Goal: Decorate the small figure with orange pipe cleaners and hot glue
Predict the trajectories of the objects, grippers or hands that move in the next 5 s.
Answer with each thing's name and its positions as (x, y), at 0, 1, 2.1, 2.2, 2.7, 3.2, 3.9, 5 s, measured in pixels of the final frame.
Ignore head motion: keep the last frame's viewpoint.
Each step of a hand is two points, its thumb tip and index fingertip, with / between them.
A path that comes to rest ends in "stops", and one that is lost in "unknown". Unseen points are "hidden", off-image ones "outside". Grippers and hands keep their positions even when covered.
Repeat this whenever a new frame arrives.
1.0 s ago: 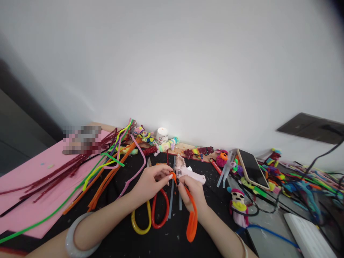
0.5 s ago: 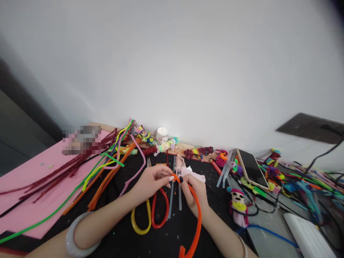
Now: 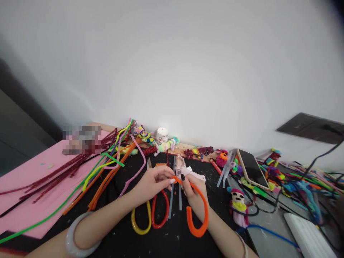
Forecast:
orange pipe cleaner: (206, 214) (212, 209) (195, 152) (183, 134) (164, 128) (167, 129) (171, 128) (169, 127)
left hand: (175, 180)/(175, 177) (175, 177)/(173, 175) (172, 175)/(171, 174) (168, 168)/(167, 166) (159, 159)/(159, 155) (162, 161)/(161, 157) stops
right hand: (184, 177)/(189, 191) (183, 177)/(181, 186) (189, 176)/(187, 178) (191, 178)/(188, 171) (188, 177)/(188, 166) (186, 174)/(184, 169) unknown

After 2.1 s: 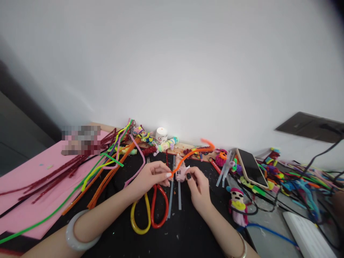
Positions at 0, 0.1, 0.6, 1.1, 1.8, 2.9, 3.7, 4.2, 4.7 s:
orange pipe cleaner: (195, 151) (182, 133) (163, 128) (166, 128) stops
pale pink hot glue gun: (183, 171) (183, 171) (183, 170) (190, 168) hidden (187, 170) stops
left hand: (172, 175)/(170, 174) (168, 168)/(166, 166) (158, 159)/(158, 154) (161, 160)/(160, 157) (163, 163)/(163, 160) stops
right hand: (189, 176)/(186, 177) (190, 178)/(187, 170) (188, 177)/(188, 166) (186, 173)/(184, 168) unknown

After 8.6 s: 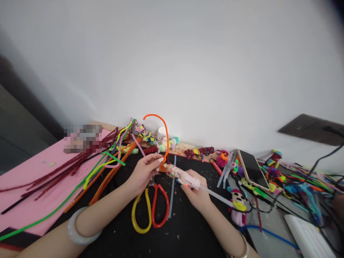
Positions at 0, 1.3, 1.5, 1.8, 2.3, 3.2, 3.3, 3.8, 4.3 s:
orange pipe cleaner: (166, 127) (221, 202) (215, 205) (202, 207) (195, 209) (186, 208) (186, 207) (184, 207) (186, 209)
pale pink hot glue gun: (183, 177) (186, 170) stops
left hand: (163, 160)/(162, 157) (173, 182)/(175, 185) (173, 179)/(174, 181) (172, 175)/(172, 175) (171, 174)/(170, 170) (173, 174)/(170, 172) stops
right hand: (181, 181)/(182, 182) (189, 175)/(188, 183) (190, 176)/(190, 186) (186, 179)/(186, 187) (183, 181)/(181, 187) (178, 184)/(175, 189) (178, 185)/(175, 189) (177, 185)/(174, 188) (176, 186)/(173, 187)

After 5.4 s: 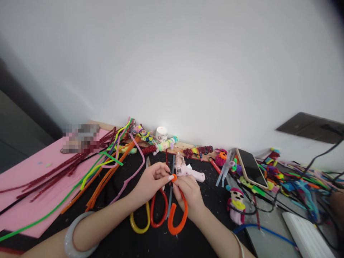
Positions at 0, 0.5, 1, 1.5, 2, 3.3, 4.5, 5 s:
orange pipe cleaner: (186, 211) (186, 211) (191, 209) (212, 198) (215, 193) (193, 178) (192, 183) (192, 182)
left hand: (174, 176)/(169, 173) (174, 176)/(169, 173) (172, 172)/(167, 170) (173, 175)/(173, 171) (174, 178)/(175, 174) (173, 190)/(173, 188) (174, 193)/(170, 187) (174, 192)/(169, 187)
right hand: (176, 185)/(171, 185) (176, 184)/(171, 185) (176, 183)/(175, 186) (185, 174)/(183, 179) (188, 173)/(186, 181) (181, 180)/(181, 188) (180, 183)/(182, 191) (180, 183)/(181, 192)

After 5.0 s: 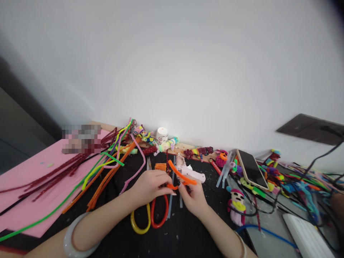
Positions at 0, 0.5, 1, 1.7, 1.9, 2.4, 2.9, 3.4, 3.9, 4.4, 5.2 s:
orange pipe cleaner: (192, 183) (191, 181) (191, 180) (189, 180) (189, 180) (189, 180) (188, 180) (188, 180) (188, 181) (188, 181) (198, 209)
left hand: (174, 193)/(170, 187) (174, 192)/(168, 187) (174, 191)/(168, 186) (173, 191)/(167, 187) (173, 191)/(166, 187) (173, 192)/(165, 187) (174, 193)/(165, 188) (174, 192)/(164, 188) (174, 192)/(164, 188) (174, 192)/(164, 188) (171, 180)/(172, 181)
right hand: (180, 183)/(181, 192) (179, 184)/(179, 192) (178, 185)/(179, 192) (178, 186)/(178, 194) (177, 186)/(178, 194) (177, 185)/(179, 194) (177, 186)/(179, 195) (177, 186)/(178, 195) (177, 186)/(178, 195) (177, 186)/(177, 196) (181, 180)/(178, 183)

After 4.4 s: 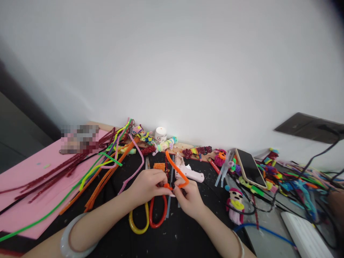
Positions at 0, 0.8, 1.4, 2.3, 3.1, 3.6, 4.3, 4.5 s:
orange pipe cleaner: (187, 181) (197, 208) (198, 214) (195, 214) (204, 199) (199, 171) (165, 132) (164, 130)
left hand: (173, 191)/(163, 188) (170, 180)/(171, 180) (169, 182)/(170, 181) (170, 185)/(166, 182) (172, 186)/(166, 183) (173, 196)/(165, 197) (166, 168)/(163, 166) (164, 166)/(162, 164)
right hand: (175, 186)/(176, 195) (180, 180)/(177, 183) (180, 179)/(177, 183) (180, 178)/(176, 182) (180, 176)/(178, 182) (180, 177)/(182, 191) (188, 177)/(185, 163) (188, 175)/(187, 163)

